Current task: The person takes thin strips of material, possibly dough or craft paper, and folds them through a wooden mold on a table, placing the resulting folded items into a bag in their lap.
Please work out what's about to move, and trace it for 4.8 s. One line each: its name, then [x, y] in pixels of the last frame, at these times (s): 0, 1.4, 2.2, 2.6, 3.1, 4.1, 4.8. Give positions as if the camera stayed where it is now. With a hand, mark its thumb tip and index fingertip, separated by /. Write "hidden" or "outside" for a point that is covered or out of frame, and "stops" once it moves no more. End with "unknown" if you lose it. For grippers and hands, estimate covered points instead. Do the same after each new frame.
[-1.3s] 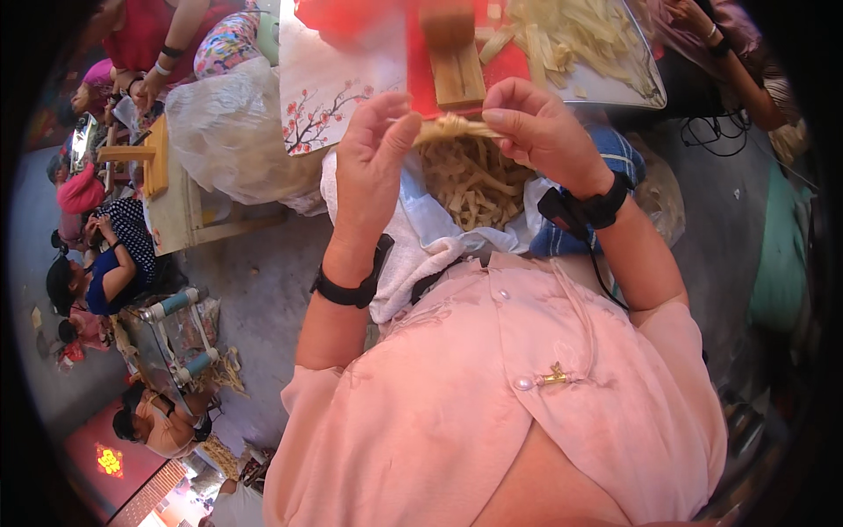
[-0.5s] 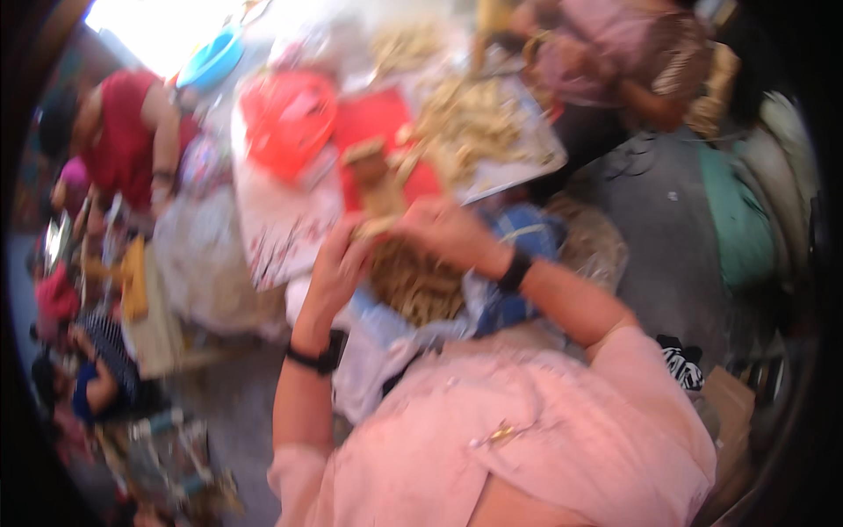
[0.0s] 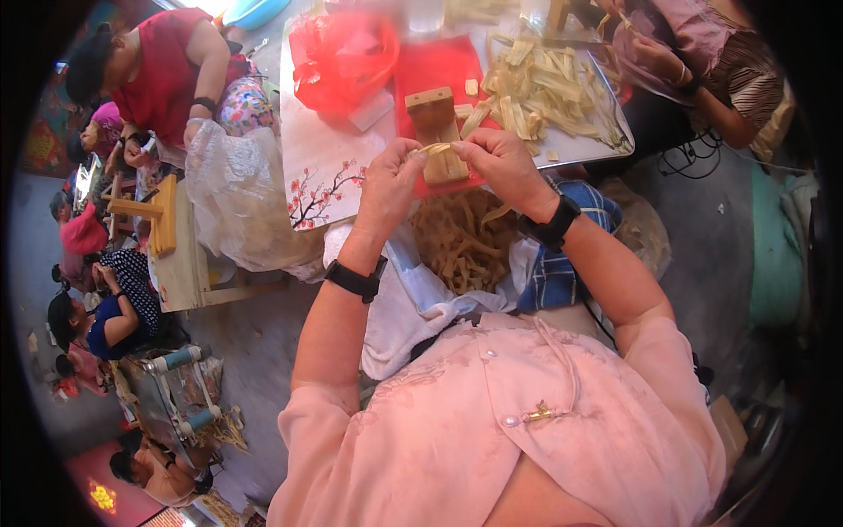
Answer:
pale yellow tofu skin strip: [437, 148] [586, 235] [465, 248] [447, 227] [447, 220] [446, 237] [441, 142]
left hand: [421, 153]/[422, 152] [459, 234]/[458, 216] [472, 257]/[482, 259] [438, 219]/[441, 205] [434, 218]/[445, 213] [430, 237]/[427, 231] [424, 148]/[426, 149]

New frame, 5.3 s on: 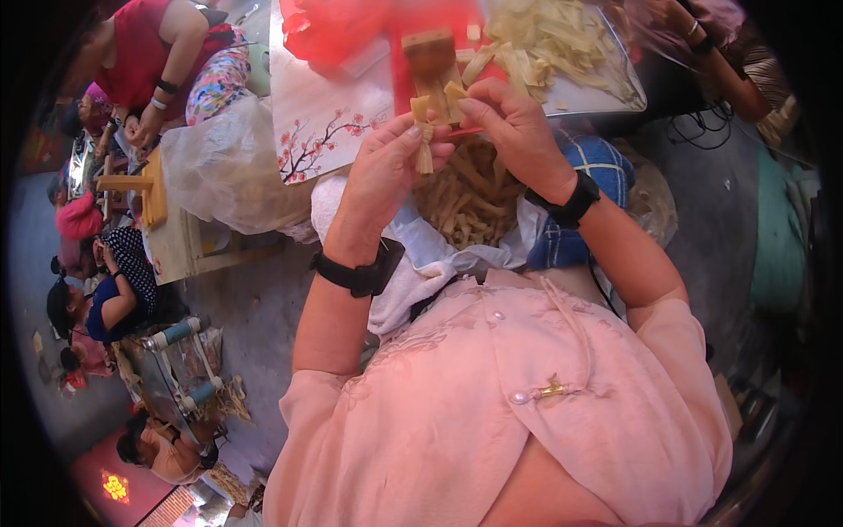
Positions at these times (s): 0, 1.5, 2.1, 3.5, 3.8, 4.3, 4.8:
pale yellow tofu skin strip: [448, 108] [421, 175] [441, 160] [440, 97] [443, 105] [442, 180] [456, 191]
left hand: [417, 121]/[434, 116] [413, 168]/[415, 148] [432, 171]/[439, 155] [423, 99]/[427, 98] [418, 108]/[415, 108] [444, 165]/[465, 169] [425, 173]/[437, 153]
right hand: [468, 105]/[471, 107] [433, 164]/[434, 173] [459, 168]/[452, 171] [461, 96]/[469, 109] [468, 99]/[477, 107] [444, 205]/[435, 196] [450, 149]/[449, 169]

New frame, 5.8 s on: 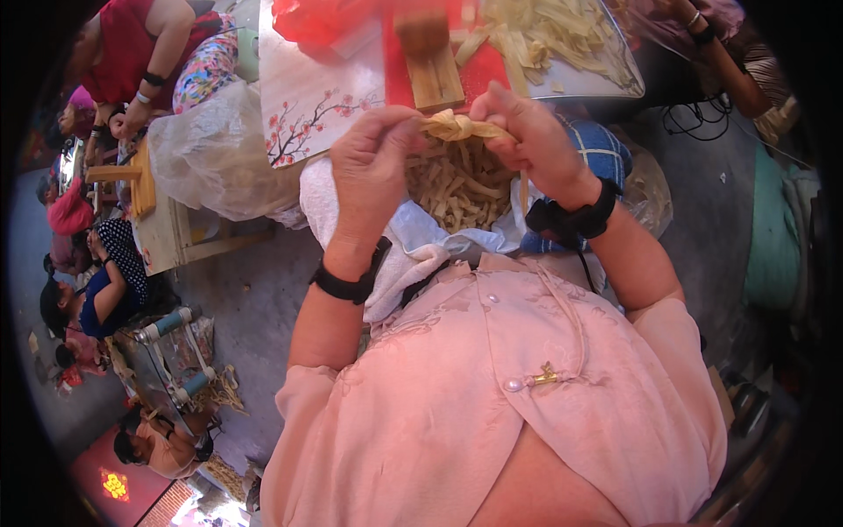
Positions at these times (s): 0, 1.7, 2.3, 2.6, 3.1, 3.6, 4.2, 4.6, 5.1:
pale yellow tofu skin strip: [454, 126] [434, 77] [413, 189] [428, 144] [415, 148] [423, 164] [438, 134] [444, 163] [430, 90]
left hand: [411, 122]/[416, 115] [411, 82]/[408, 82] [413, 138]/[438, 138] [449, 171]/[455, 159] [414, 147]/[417, 130] [407, 149]/[414, 132] [404, 150]/[397, 125] [423, 163]/[426, 151] [410, 88]/[415, 90]
right hand: [495, 91]/[486, 120] [455, 72]/[463, 80] [427, 208]/[416, 194] [432, 148]/[434, 141] [431, 161]/[424, 157] [444, 171]/[427, 171] [483, 140]/[482, 147] [452, 164]/[456, 174] [450, 81]/[451, 91]

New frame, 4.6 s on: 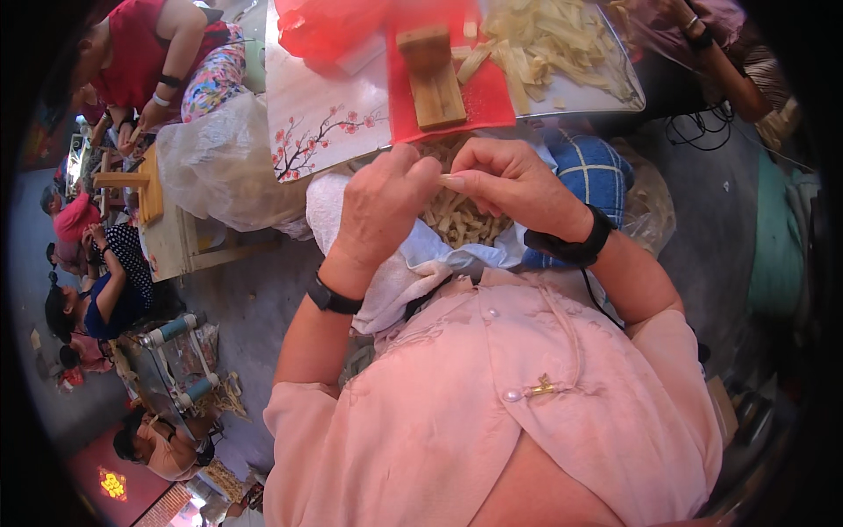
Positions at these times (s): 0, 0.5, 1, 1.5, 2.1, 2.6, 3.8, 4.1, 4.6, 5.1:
pale yellow tofu skin strip: [447, 179] [433, 106] [432, 94] [408, 135] [449, 209] hidden hidden hidden hidden hidden
pale yellow tofu skin strip: hidden hidden hidden hidden hidden [449, 175] [463, 187] [505, 234] [426, 231] [387, 177]
left hand: [426, 179]/[429, 167] [414, 104]/[418, 107] [412, 93]/[404, 99] [400, 138]/[413, 122] [440, 204]/[439, 185] [423, 178]/[437, 195] [435, 252]/[457, 250] [474, 245]/[486, 237] [374, 220]/[385, 160] [413, 185]/[427, 189]
right hand: [453, 181]/[457, 191] [453, 98]/[454, 108] [452, 87]/[454, 89] [477, 112]/[468, 115] [477, 206]/[477, 206] [463, 190]/[468, 199] [472, 133]/[447, 166] [466, 178]/[456, 189] [503, 246]/[493, 238] [461, 193]/[451, 183]

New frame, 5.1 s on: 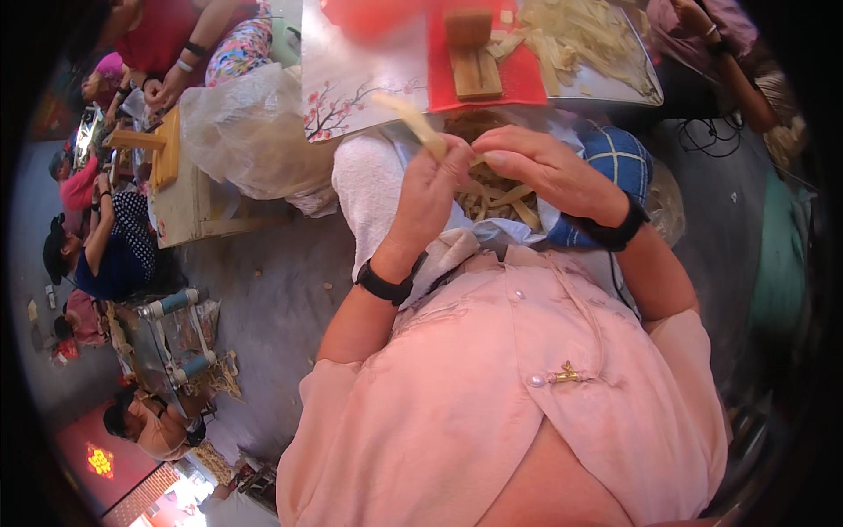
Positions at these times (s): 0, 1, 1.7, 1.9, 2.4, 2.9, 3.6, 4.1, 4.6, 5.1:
pale yellow tofu skin strip: [428, 136] [477, 144] [479, 126] [485, 126] [493, 118] [490, 137] [474, 69] [484, 73] [470, 108] [463, 114]
left hand: [453, 145]/[464, 153] [477, 138]/[496, 138] [473, 128]/[480, 117] [479, 132]/[484, 119] [472, 119]/[472, 111] [479, 147]/[486, 124] [459, 69]/[463, 70] [464, 99]/[460, 97] [477, 124]/[495, 124] [453, 114]/[465, 100]
right hand: [501, 154]/[490, 147] [491, 161]/[484, 152] [497, 135]/[491, 135] [503, 129]/[499, 123] [521, 96]/[508, 110] [494, 130]/[497, 142] [496, 66]/[501, 81] [501, 78]/[504, 79] [477, 101]/[472, 111] [478, 114]/[478, 124]

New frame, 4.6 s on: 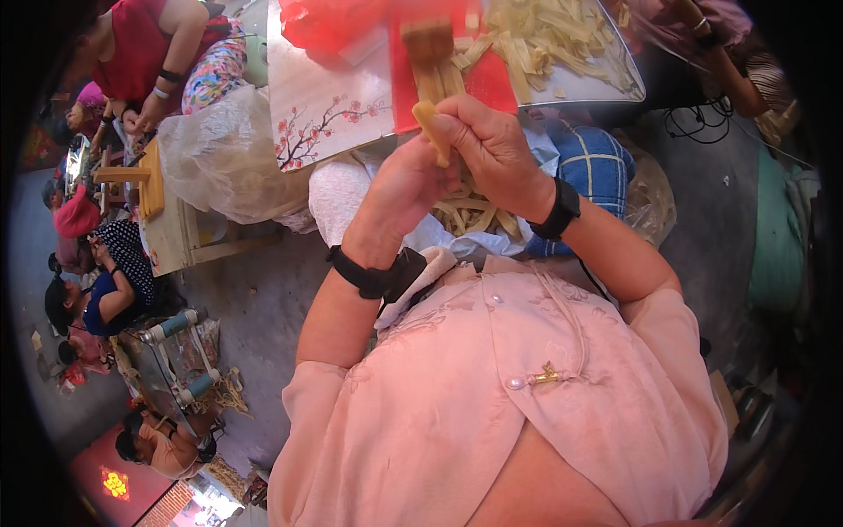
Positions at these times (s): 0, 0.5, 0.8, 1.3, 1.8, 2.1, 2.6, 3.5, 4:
pale yellow tofu skin strip: [432, 129] [425, 137] [436, 138] [462, 125] [450, 134] [435, 136] [437, 80] [422, 181] [441, 142]
left hand: [443, 143]/[462, 140] [416, 137]/[427, 121] [433, 137]/[440, 127] [432, 127]/[437, 119] [442, 154]/[449, 123] [413, 135]/[419, 120] [419, 85]/[422, 85] [417, 144]/[439, 147] [435, 149]/[449, 141]
right hand: [434, 126]/[433, 134] [438, 138]/[441, 147] [453, 127]/[444, 135] [477, 86]/[475, 113] [451, 133]/[455, 138] [444, 145]/[450, 162] [457, 76]/[462, 91] [432, 204]/[432, 191] [451, 135]/[442, 125]

